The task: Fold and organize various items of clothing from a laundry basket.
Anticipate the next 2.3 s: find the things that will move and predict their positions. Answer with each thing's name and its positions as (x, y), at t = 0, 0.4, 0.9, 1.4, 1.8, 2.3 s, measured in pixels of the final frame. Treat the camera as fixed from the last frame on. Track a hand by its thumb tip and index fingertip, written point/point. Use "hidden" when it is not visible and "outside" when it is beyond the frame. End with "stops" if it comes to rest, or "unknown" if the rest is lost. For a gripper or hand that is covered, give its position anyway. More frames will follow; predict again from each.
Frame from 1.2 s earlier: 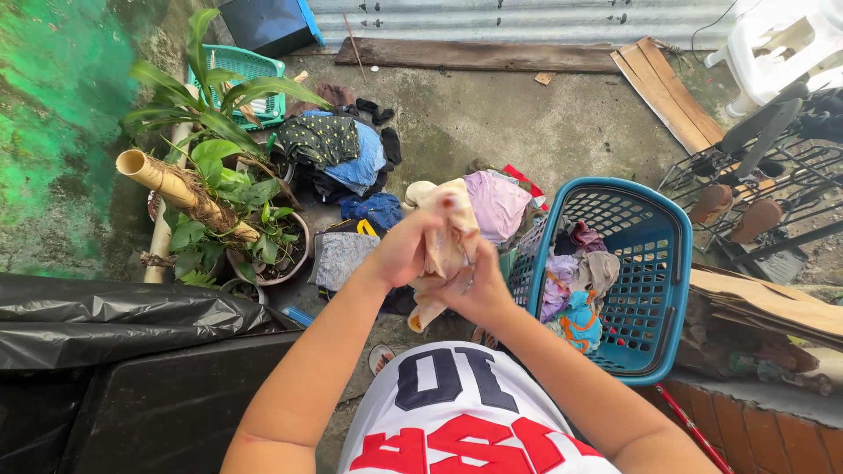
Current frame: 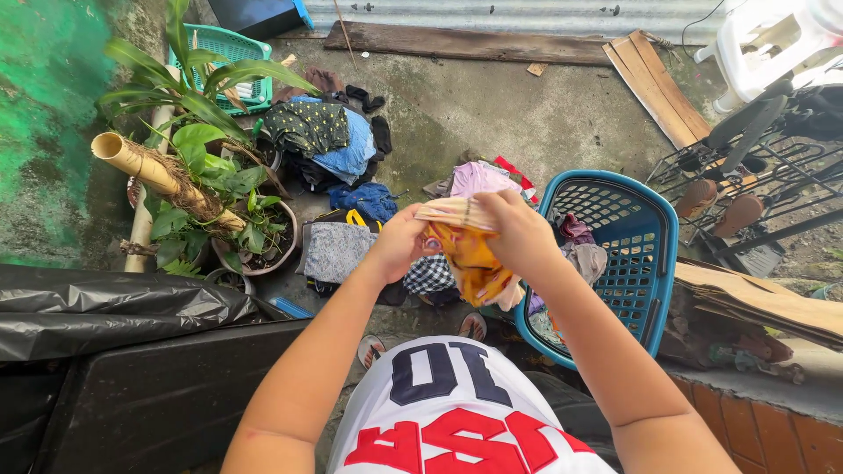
yellow printed child's garment: (469, 248) (437, 251) (472, 234) (468, 232) (422, 275) (427, 232)
left hand: (430, 218)/(439, 208) (414, 197)/(432, 196) (439, 246)/(442, 249) (376, 194)/(379, 193) (456, 237)/(455, 224) (427, 257)/(422, 183)
right hand: (463, 252)/(454, 217) (482, 232)/(452, 221) (490, 221)/(478, 206) (573, 211)/(580, 186) (450, 255)/(445, 258) (437, 253)/(428, 255)

